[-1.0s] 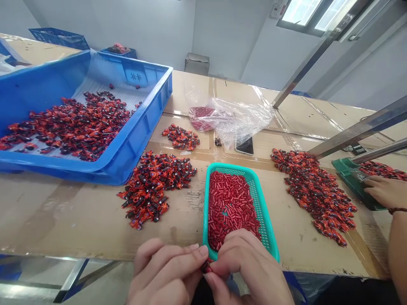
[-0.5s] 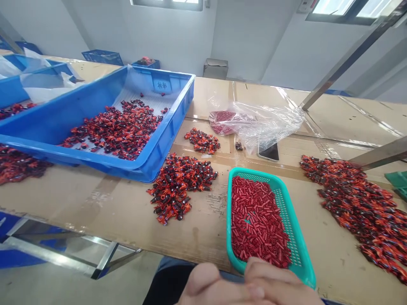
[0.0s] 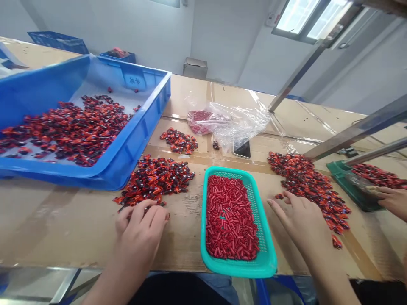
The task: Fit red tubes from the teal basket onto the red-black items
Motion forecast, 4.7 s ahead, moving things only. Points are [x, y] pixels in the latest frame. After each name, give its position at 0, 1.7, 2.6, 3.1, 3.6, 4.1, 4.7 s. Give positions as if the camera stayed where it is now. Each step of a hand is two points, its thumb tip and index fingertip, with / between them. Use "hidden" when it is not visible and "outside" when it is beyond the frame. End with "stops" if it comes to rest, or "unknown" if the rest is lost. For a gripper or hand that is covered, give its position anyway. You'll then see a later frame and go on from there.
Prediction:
red-black plastic item: hidden hidden [179, 223] [202, 259] [215, 269] [229, 280] [273, 196]
left hand: [164, 217]/[168, 218] [217, 288]/[230, 294] [183, 222]/[182, 217] [202, 259]/[203, 259] [199, 266]/[204, 292] [212, 277]/[225, 279] [186, 191]/[192, 194]
right hand: [274, 200]/[279, 197] outside/[223, 302] [228, 224]/[230, 235] [216, 280]/[219, 275] [202, 287]/[215, 276] [227, 293]/[212, 273] [261, 212]/[256, 202]

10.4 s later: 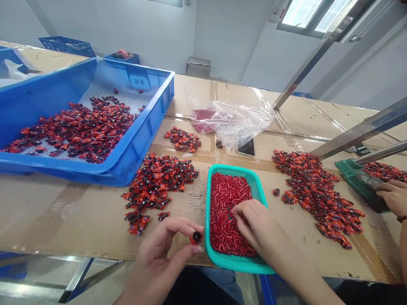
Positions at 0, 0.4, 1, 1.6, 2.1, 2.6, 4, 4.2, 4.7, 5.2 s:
red-black plastic item: [196, 237] [203, 248] [202, 248] [223, 251] [242, 254] hidden hidden hidden hidden hidden
red-black plastic item: [163, 216] [163, 216] [163, 216] [163, 216] [163, 216] [169, 214] [209, 270] hidden hidden hidden
left hand: [197, 240]/[193, 239] [194, 247]/[197, 261] [194, 247]/[200, 256] [196, 264]/[209, 279] [201, 252]/[200, 251] [159, 223]/[172, 221] [198, 265]/[210, 279] unknown
right hand: [238, 214]/[233, 218] [240, 212]/[235, 212] [233, 219]/[232, 225] [216, 257]/[218, 256] [242, 252]/[229, 240] [277, 204]/[274, 196] [210, 268]/[212, 264] unknown

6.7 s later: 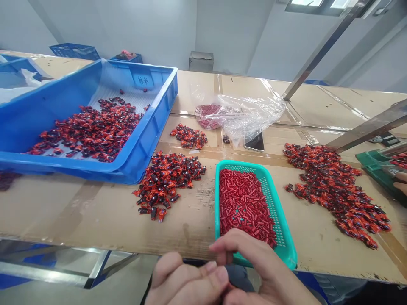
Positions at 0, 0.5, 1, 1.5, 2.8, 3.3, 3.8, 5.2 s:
red-black plastic item: hidden hidden [171, 218] [195, 234] hidden hidden hidden hidden

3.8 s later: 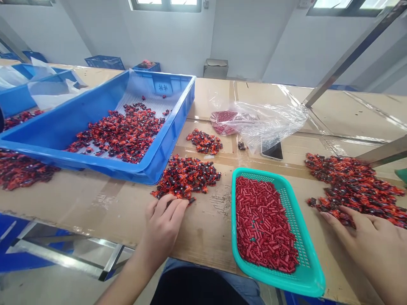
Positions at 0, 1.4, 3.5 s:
left hand: [179, 209]/[191, 204] [219, 249]/[218, 234] [155, 214]/[157, 206]

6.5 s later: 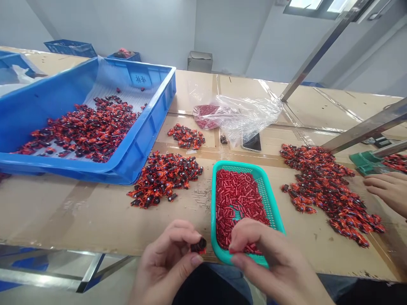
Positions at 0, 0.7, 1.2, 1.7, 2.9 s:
red-black plastic item: [198, 246] [212, 269] [227, 291] [221, 273] hidden
small red tube: [231, 252] [220, 279] hidden hidden hidden
left hand: [200, 252]/[198, 246] [196, 261]/[193, 274] unknown
right hand: [231, 250]/[234, 253] [215, 296]/[227, 283] outside/[207, 299] [215, 284]/[209, 279] [231, 219]/[228, 224]

